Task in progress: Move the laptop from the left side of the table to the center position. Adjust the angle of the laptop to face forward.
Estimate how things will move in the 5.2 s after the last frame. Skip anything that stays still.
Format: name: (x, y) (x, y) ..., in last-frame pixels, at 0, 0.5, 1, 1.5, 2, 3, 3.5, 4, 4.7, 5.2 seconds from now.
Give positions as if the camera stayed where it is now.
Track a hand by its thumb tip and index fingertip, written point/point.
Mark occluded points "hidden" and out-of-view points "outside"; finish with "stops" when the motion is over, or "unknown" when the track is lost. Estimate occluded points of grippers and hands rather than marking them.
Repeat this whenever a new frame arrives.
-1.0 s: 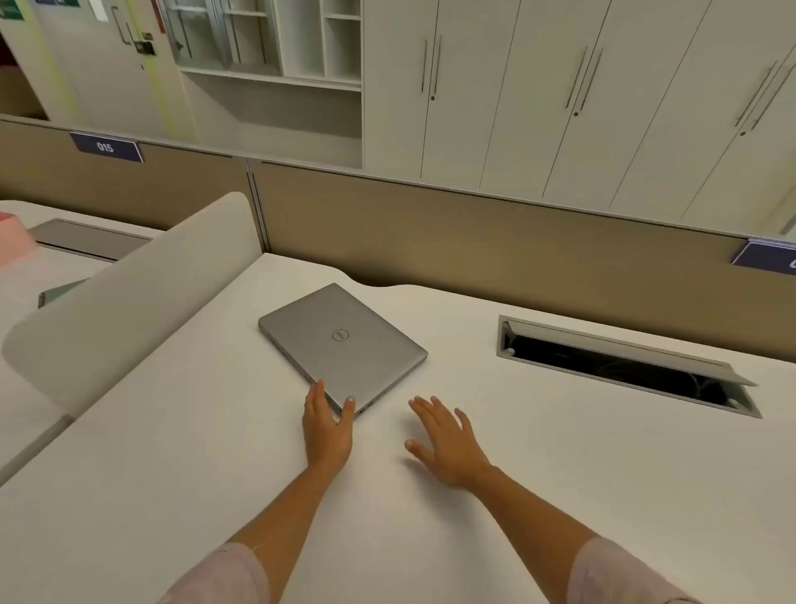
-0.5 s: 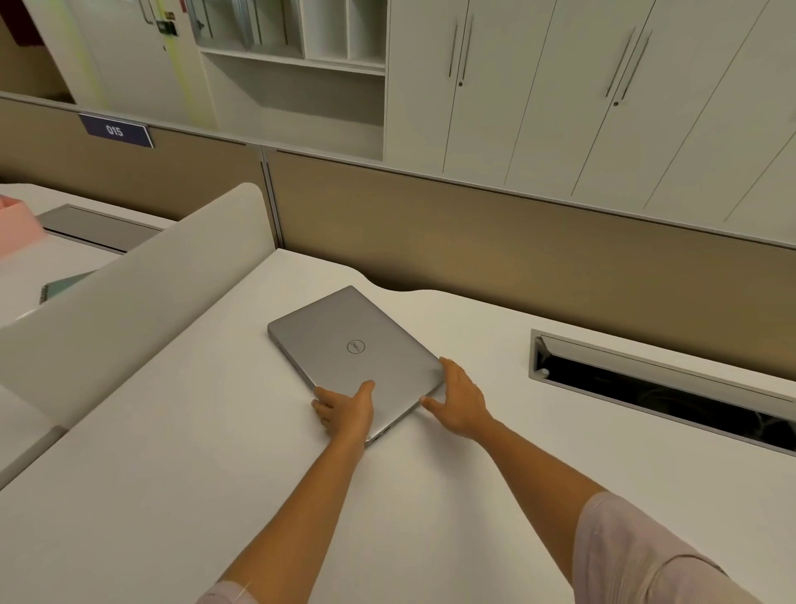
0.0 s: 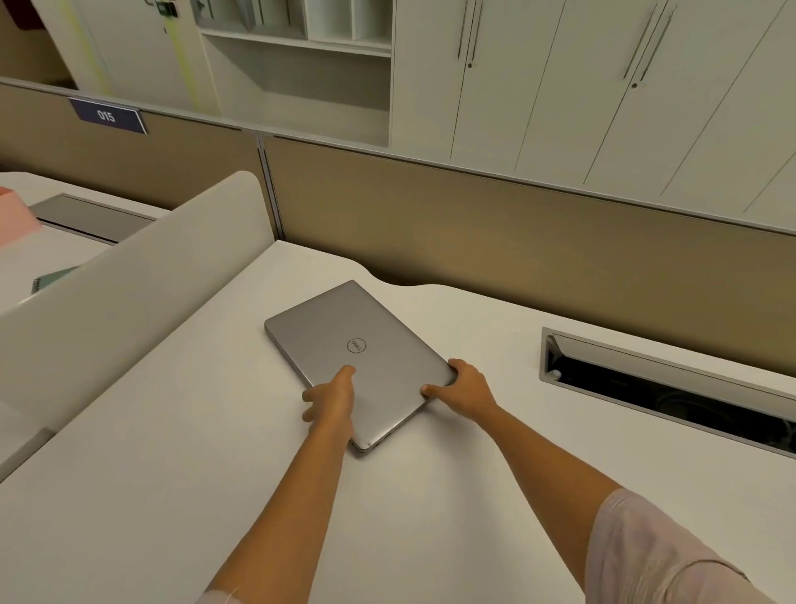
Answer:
silver Dell laptop: (357, 351) (356, 365) (383, 396) (463, 486) (478, 523) (474, 521) (474, 521) (481, 530) (507, 548) (599, 596)
left hand: (352, 369)/(319, 394) (326, 373)/(328, 397) (342, 400)/(329, 434) (406, 451)/(373, 493) (429, 471)/(395, 498) (415, 536)/(373, 470) (433, 583)/(333, 573) (444, 561)/(443, 569) (426, 487)/(427, 529) (529, 489)/(486, 486)
right hand: (423, 388)/(441, 374) (421, 364)/(436, 384) (438, 414)/(446, 441) (504, 566)/(507, 567) outside (557, 521)/(569, 563) (550, 477)/(574, 447) (560, 470)/(580, 459) (612, 520)/(618, 562) outside

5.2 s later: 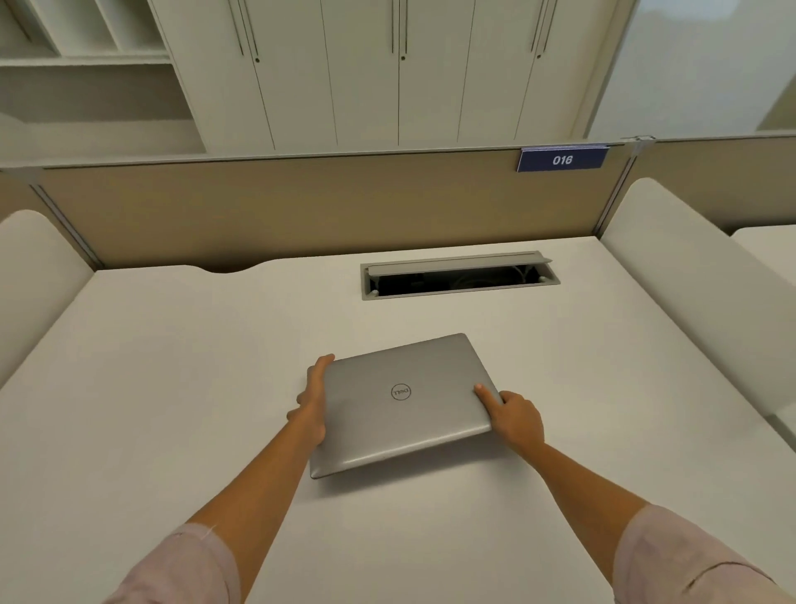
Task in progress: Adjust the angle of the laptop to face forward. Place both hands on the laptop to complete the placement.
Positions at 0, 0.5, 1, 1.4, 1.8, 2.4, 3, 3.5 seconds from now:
left hand: (332, 351)/(326, 374) (341, 356)/(316, 375) (359, 398)/(308, 387) (392, 470)/(381, 410) (391, 464)/(376, 412) (392, 457)/(378, 406) (389, 456)/(378, 404) (394, 505)/(387, 456)
right hand: (477, 385)/(496, 419) (477, 404)/(502, 438) (472, 400)/(492, 400) (415, 464)/(405, 419) (420, 460)/(406, 419) (419, 451)/(405, 412) (415, 451)/(407, 414) (408, 504)/(408, 449)

